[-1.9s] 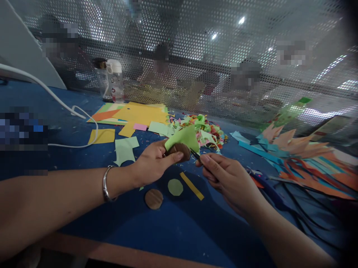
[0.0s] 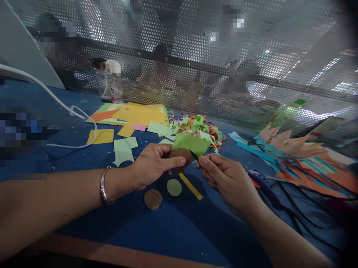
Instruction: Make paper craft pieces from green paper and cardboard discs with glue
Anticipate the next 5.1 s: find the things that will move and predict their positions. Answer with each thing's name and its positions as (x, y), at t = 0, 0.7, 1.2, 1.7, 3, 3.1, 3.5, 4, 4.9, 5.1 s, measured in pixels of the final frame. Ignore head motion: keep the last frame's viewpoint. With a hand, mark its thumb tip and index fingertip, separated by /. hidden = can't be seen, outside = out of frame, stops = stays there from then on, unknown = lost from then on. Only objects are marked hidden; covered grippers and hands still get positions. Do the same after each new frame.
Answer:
green paper sheet: (191, 144) (192, 145) (193, 148) (195, 154) (194, 159) (194, 159) (197, 159) (197, 166) (196, 180) (196, 180)
brown cardboard disc: (181, 158) (180, 158) (180, 159) (181, 162) (181, 167) (181, 167) (181, 169) (180, 170) (184, 164) (183, 167)
small dark scissors: hidden hidden hidden hidden hidden hidden (193, 167) (199, 168) (197, 159) (194, 163)
left hand: (189, 161)/(186, 162) (189, 162)/(184, 165) (189, 164)/(185, 168) (189, 169)/(187, 171) (186, 176)/(184, 179) (186, 177)/(185, 179) (183, 180)/(184, 183) (185, 183)/(175, 182) (191, 166)/(190, 170) (191, 169)/(187, 175)
right hand: (198, 157)/(198, 170) (198, 159)/(199, 172) (198, 160)/(198, 173) (198, 163)/(196, 173) (195, 166)/(197, 178) (195, 166)/(197, 179) (194, 167)/(197, 180) (184, 174)/(190, 175) (199, 161)/(197, 174) (196, 164)/(196, 178)

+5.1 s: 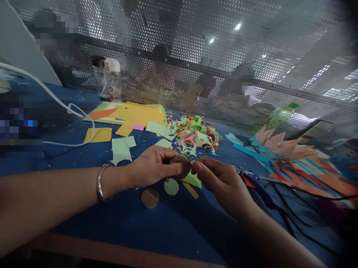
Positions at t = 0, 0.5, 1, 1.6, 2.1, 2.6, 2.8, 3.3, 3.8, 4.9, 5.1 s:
brown cardboard disc: (180, 167) (180, 170) (181, 168) (181, 167) (180, 167) (179, 168) (178, 165) (180, 161) (183, 165) (173, 156) hidden
small dark scissors: (192, 162) hidden hidden hidden hidden hidden hidden (193, 162) (193, 161) (195, 162) (195, 169)
left hand: (188, 168)/(184, 175) (186, 173)/(179, 178) (186, 172)/(183, 177) (184, 172)/(185, 177) (184, 172)/(183, 179) (184, 174)/(185, 180) (185, 169)/(185, 173) (186, 160)/(183, 159) (192, 166)/(182, 161) (179, 156)/(158, 162) (174, 160)/(149, 163)
right hand: (193, 164)/(193, 177) (191, 167)/(195, 182) (192, 168)/(199, 184) (193, 167)/(200, 184) (194, 167)/(202, 185) (192, 167)/(203, 185) (194, 163)/(203, 182) (194, 162)/(197, 177) (193, 164)/(195, 177) (189, 163)/(201, 176) (187, 170)/(202, 181)

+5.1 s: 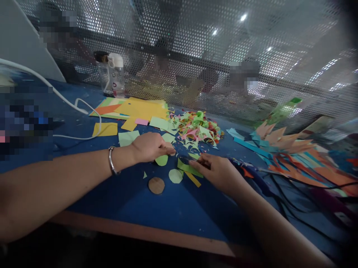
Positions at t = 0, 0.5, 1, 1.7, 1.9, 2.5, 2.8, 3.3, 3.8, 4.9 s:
bright green paper circle: (162, 159) (171, 163) (173, 158) (181, 154) (181, 152) (184, 153) (182, 154) (185, 153) (183, 158) (183, 154)
left hand: (177, 152)/(155, 154) (187, 153)/(169, 160) (190, 151)/(174, 162) (188, 158)/(188, 163) (188, 157)/(189, 163) (189, 155)/(188, 166) (187, 157)/(182, 163) (192, 157)/(179, 164) (185, 163)/(178, 167) (183, 154)/(180, 151)
right hand: (190, 161)/(203, 171) (194, 167)/(206, 171) (181, 166)/(178, 169) (188, 159)/(190, 164) (187, 158)/(191, 164) (187, 159)/(191, 164) (187, 158)/(192, 164) (185, 158)/(191, 165) (185, 162)/(193, 170) (190, 163)/(185, 161)

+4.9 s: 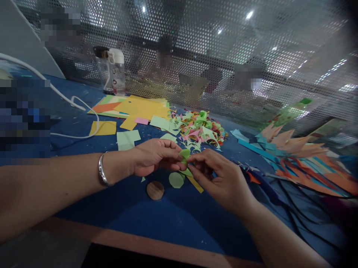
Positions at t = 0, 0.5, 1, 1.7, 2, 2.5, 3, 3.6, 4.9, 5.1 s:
bright green paper circle: (185, 156) (186, 157) (188, 157) (189, 158) (187, 160) (185, 159) (188, 162) (186, 160) (173, 161) (171, 160)
pale green paper circle: (176, 179) (176, 179) (176, 179) (176, 179) (176, 179) (176, 179) (176, 179) (176, 179) (182, 155) (179, 153)
left hand: (184, 157)/(181, 154) (191, 159)/(187, 159) (191, 158)/(190, 163) (189, 163)/(189, 169) (185, 165)/(186, 171) (199, 170)/(186, 172) (202, 171)/(188, 179) (188, 165)/(177, 172) (183, 158)/(180, 148) (182, 157)/(181, 144)
right hand: (192, 167)/(186, 165) (193, 164)/(189, 164) (191, 161)/(193, 163) (190, 161)/(193, 163) (189, 161)/(191, 165) (190, 158)/(192, 164) (191, 163)/(194, 167) (190, 158)/(191, 166) (190, 160)/(189, 158) (189, 161)/(184, 152)

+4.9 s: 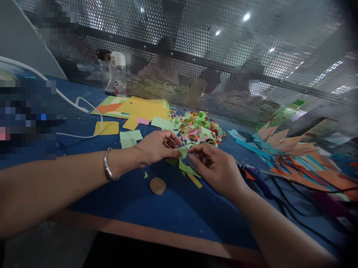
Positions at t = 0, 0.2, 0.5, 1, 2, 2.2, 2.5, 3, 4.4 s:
bright green paper circle: (174, 159) (172, 158) hidden hidden hidden hidden hidden hidden (188, 150)
left hand: (183, 155)/(180, 147) (182, 155)/(181, 142) (183, 153)/(180, 146) (182, 150)/(183, 151) (186, 157)/(185, 158) (185, 155)/(183, 158) (186, 154)/(184, 156) (183, 156)/(182, 158) (187, 151)/(182, 151)
right hand: (190, 157)/(189, 156) (189, 158)/(184, 150) (188, 156)/(183, 148) (188, 159)/(185, 156) (190, 156)/(190, 158) (188, 155)/(189, 155) (189, 156)/(189, 159) (188, 156)/(189, 160) (192, 154)/(193, 158)

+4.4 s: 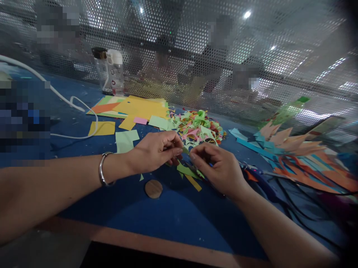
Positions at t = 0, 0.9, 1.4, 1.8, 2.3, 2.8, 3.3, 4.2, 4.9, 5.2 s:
bright green paper circle: (186, 151) (179, 157) (183, 156) (181, 151) hidden hidden hidden hidden (184, 157) (186, 160)
left hand: (185, 151)/(180, 152) (178, 162)/(177, 162) (181, 160)/(184, 152) (182, 155)/(178, 152) (192, 154)/(177, 150) (187, 152)/(186, 149) (187, 155)/(188, 154) (190, 159)/(187, 158) (198, 167)/(187, 167) (194, 166)/(190, 170)
right hand: (191, 155)/(192, 159) (189, 161)/(190, 165) (190, 163)/(193, 167) (191, 158)/(191, 161) (188, 160)/(184, 159) (190, 158)/(189, 159) (190, 156)/(191, 160) (189, 159)/(189, 156) (188, 159)/(192, 161) (187, 160)/(192, 163)

